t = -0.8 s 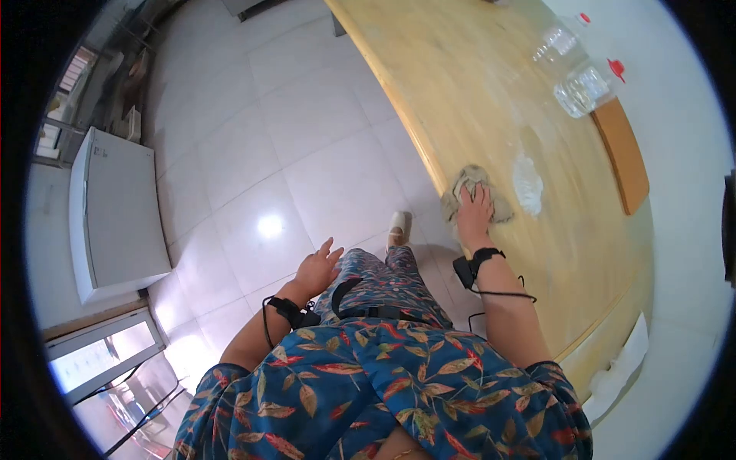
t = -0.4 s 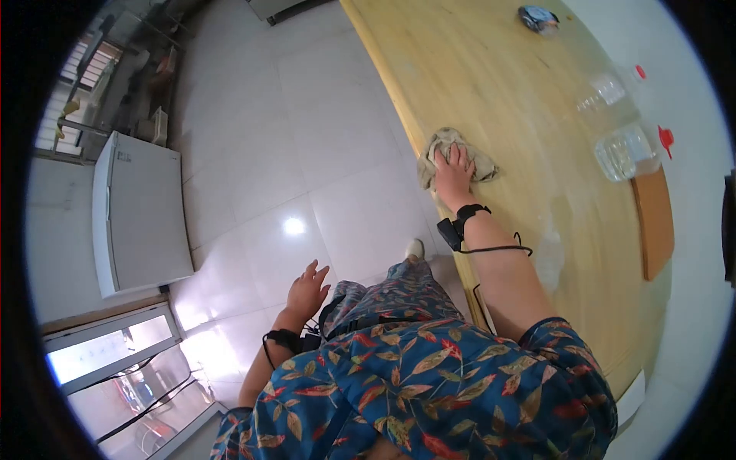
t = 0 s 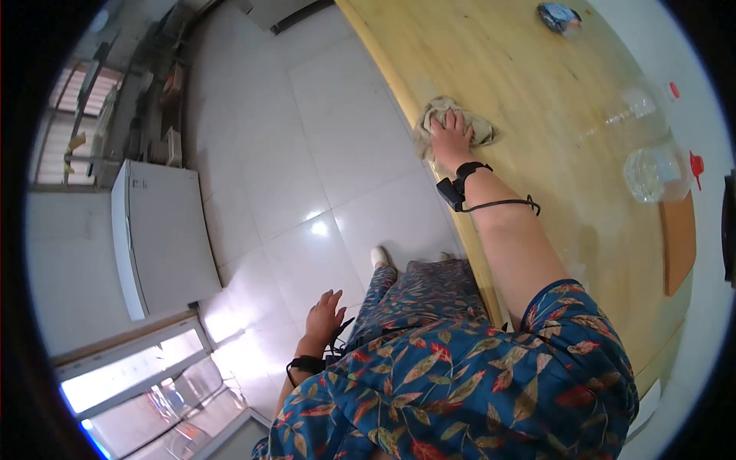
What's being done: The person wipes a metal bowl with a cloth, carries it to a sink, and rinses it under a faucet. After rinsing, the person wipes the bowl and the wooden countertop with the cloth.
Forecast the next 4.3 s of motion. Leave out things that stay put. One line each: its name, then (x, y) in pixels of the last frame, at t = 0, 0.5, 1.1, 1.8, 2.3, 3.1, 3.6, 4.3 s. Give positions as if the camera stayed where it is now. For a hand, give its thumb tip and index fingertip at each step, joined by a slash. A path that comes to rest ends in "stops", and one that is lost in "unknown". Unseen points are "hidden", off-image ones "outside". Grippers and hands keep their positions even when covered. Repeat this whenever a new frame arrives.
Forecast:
beige cleaning cloth: (452, 127) (507, 274) (569, 221) (525, 131) (469, 164) (383, 22) outside outside
left hand: (344, 309)/(339, 291) (313, 227)/(317, 212) (313, 209)/(322, 194) (348, 157)/(352, 146) (322, 131)/(329, 124) (271, 107)/(277, 101) (272, 65)/(274, 61) (254, 28)/(256, 26)
right hand: (434, 136)/(433, 117) (489, 276)/(508, 263) (569, 204)/(584, 212) (508, 137)/(519, 122) (452, 174)/(468, 155) (368, 32)/(374, 19) outside outside

